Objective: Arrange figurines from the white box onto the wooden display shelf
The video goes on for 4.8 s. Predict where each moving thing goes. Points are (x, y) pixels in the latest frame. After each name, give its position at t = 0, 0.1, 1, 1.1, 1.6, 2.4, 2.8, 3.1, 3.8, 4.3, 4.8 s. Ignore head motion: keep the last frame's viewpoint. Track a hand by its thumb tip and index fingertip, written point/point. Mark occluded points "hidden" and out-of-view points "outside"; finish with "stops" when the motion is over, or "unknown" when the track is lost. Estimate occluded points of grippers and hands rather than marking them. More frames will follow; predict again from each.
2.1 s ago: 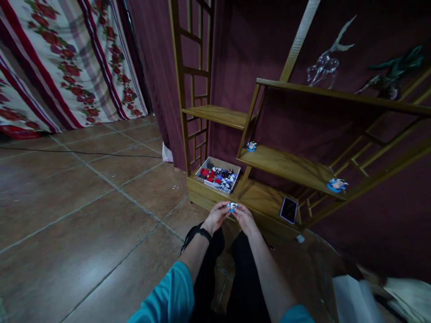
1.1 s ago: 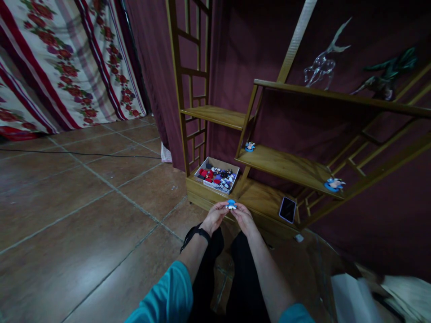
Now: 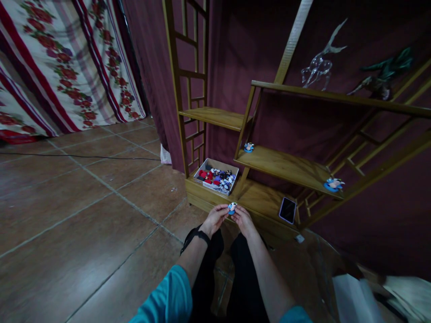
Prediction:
small cow figurine with blue base: (232, 209) (232, 209) (231, 208) (231, 208) (229, 207) (223, 207) (226, 207) (229, 207) stops

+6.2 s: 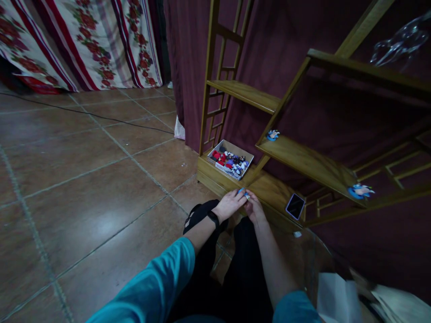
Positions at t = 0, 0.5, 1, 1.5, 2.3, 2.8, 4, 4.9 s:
small cow figurine with blue base: (245, 194) (241, 192) (240, 191) (237, 190) (235, 190) (236, 191) (239, 192) (240, 193)
left hand: (242, 203)/(249, 200) (240, 193)/(240, 190) (240, 190)/(240, 189) (236, 192)/(238, 187) (235, 190)/(235, 186) (237, 191)/(237, 189) stops

